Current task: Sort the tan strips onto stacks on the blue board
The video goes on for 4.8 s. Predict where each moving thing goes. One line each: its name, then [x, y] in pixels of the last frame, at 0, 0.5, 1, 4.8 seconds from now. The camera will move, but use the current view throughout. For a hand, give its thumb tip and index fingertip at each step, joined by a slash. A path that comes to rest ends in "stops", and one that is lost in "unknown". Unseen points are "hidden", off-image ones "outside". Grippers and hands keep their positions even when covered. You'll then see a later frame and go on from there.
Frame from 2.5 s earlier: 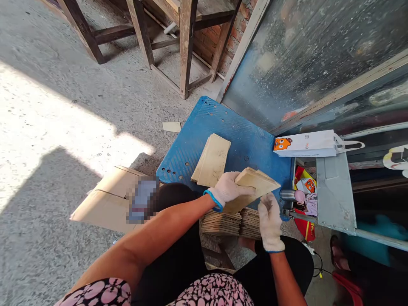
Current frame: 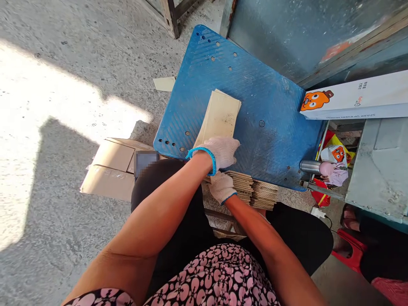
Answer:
bundle of tan strips: [217, 124] [217, 124] [218, 125] [240, 158]
left hand: [233, 162]/[237, 151] [232, 163]/[235, 151] [232, 164]/[235, 153] [251, 159]/[243, 154]
right hand: [208, 183]/[212, 177] [208, 177]/[209, 172] [208, 176]/[209, 171] [252, 166]/[237, 167]

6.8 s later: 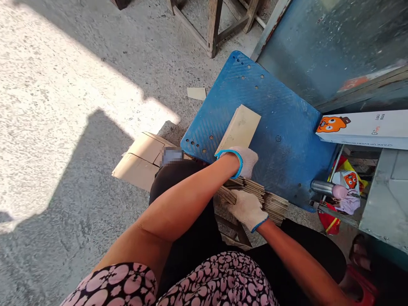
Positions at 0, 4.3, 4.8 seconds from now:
bundle of tan strips: [238, 134] [254, 138] [271, 172]
left hand: [248, 178]/[254, 166] [254, 146]/[244, 148] [282, 160]/[275, 156]
right hand: [226, 204]/[228, 199] [256, 148]/[249, 156] [269, 188]/[258, 186]

